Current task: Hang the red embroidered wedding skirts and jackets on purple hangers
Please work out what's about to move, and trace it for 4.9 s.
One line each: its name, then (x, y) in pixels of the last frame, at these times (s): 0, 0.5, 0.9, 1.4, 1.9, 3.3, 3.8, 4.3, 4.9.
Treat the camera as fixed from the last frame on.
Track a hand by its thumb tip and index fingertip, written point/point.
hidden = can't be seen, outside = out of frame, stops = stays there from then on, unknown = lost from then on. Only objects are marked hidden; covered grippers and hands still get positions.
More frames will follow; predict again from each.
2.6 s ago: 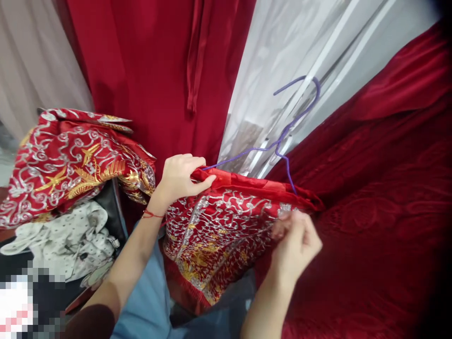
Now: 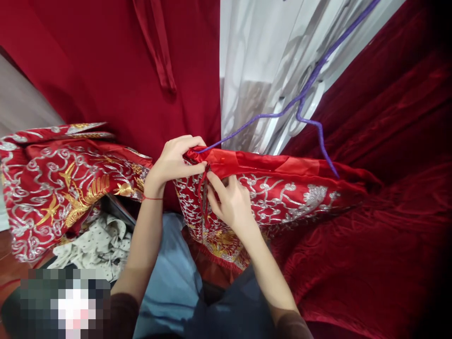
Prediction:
red embroidered skirt: (258, 202) (253, 202) (244, 200) (236, 202) (235, 207) (239, 205) (241, 201) (237, 205) (244, 203)
left hand: (205, 162)/(201, 157) (198, 165)/(186, 135) (158, 185)/(159, 169) (199, 155)/(199, 137) (209, 155)/(195, 156) (208, 159)/(193, 163) (204, 154)/(197, 156) (212, 195)/(206, 173) (210, 179)/(209, 168)
right hand: (211, 187)/(206, 172) (227, 210)/(233, 226) (210, 225)/(209, 231) (209, 170)/(209, 171) (200, 167)/(202, 171) (199, 173)/(199, 189) (195, 198)/(192, 209) unknown

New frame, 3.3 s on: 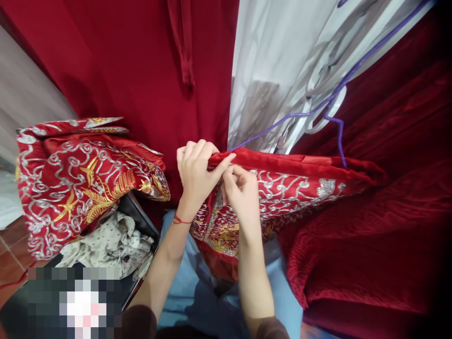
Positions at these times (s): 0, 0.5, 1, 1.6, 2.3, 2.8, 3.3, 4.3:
red embroidered skirt: (265, 198) (262, 194) (262, 198) (260, 197) (260, 198) (257, 205) (253, 209) (248, 221)
purple wire hanger: (323, 115) (325, 114) (326, 112) (326, 112) (326, 112) (324, 111) (317, 113) (309, 119)
left hand: (233, 153)/(216, 158) (228, 149)/(218, 151) (237, 189)/(229, 168) (232, 174)/(229, 163) (223, 147)/(203, 116) (207, 145)/(200, 123) (197, 135)/(192, 121) unknown
right hand: (224, 168)/(223, 183) (214, 193)/(210, 203) unknown

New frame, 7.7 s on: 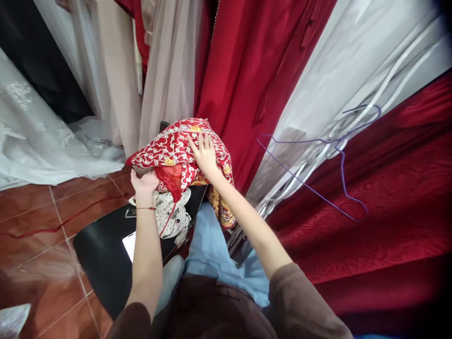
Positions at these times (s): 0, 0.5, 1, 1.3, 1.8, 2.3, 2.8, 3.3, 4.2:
red embroidered skirt: (180, 158) (180, 154) (178, 154) (179, 153) (211, 166) (281, 226) (273, 220) (273, 233) (261, 230)
right hand: (197, 148)/(189, 134) (199, 150)/(189, 135) (197, 152)/(190, 136) (194, 151)/(195, 137) (261, 175)/(248, 174) (325, 231)/(325, 238) (300, 231)/(297, 229) (336, 246)/(332, 243) (256, 268)/(241, 259)

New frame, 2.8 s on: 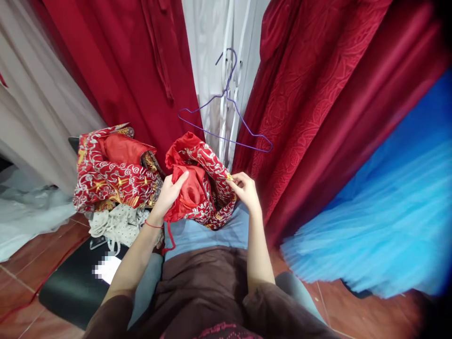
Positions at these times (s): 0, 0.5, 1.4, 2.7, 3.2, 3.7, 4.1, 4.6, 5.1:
red embroidered skirt: (201, 184) (210, 193) (196, 196) (216, 211) (223, 210) (229, 184) (231, 184) (228, 186) (232, 185)
left hand: (190, 173)/(188, 180) (175, 168)/(176, 169) (175, 168)/(177, 167) (187, 177)/(187, 176) (196, 176)/(193, 173) (211, 144)/(207, 127) (210, 145)/(205, 142) (209, 152)/(204, 149) (208, 149)/(203, 146)
right hand: (227, 181)/(228, 181) (263, 179)/(264, 178) (207, 228)/(194, 229) (262, 217)/(256, 205) (265, 204)/(268, 203) (263, 168)/(267, 168) (268, 162)/(269, 165) (274, 150)/(267, 150) (283, 147)/(275, 148)

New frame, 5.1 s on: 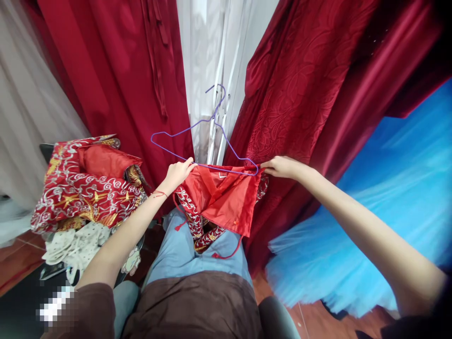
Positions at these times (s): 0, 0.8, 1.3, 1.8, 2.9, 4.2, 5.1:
red embroidered skirt: (218, 202) (208, 199) (211, 198) (208, 199) (200, 194) (212, 184) (210, 188)
left hand: (196, 165)/(190, 162) (192, 165)/(188, 163) (193, 162)/(187, 160) (187, 178)/(182, 165) (156, 144)/(153, 145) (188, 135)/(187, 141) (172, 151)/(168, 157)
right hand: (264, 168)/(257, 169) (230, 149)/(231, 156) (231, 150)/(233, 156) (232, 150)/(231, 148) (226, 157)/(227, 155) (236, 125)/(232, 133) (225, 129)/(223, 137)

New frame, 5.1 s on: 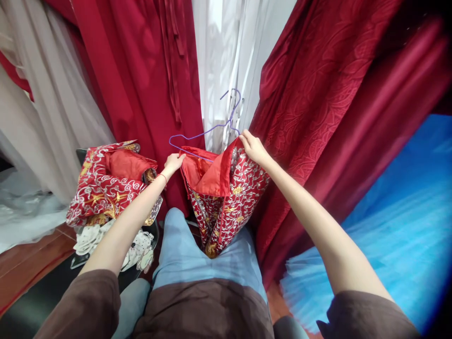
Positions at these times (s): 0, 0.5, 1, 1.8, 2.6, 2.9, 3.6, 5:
red embroidered skirt: (222, 193) (209, 187) (206, 189) (215, 192) (218, 190) (215, 189) (215, 190) (224, 193)
left hand: (186, 155)/(183, 162) (146, 126)/(142, 133) (160, 130)/(158, 132) (190, 143)/(188, 150) (187, 144)/(183, 149) (181, 136)/(174, 128) (185, 126)/(183, 122) (185, 134)/(189, 139)
right hand: (239, 134)/(237, 141) (237, 134)/(233, 137) (235, 143)/(232, 146) (234, 141)/(233, 146) (245, 125)/(241, 133) (230, 129)/(230, 134) (233, 129)/(232, 129) (263, 173)/(263, 162)

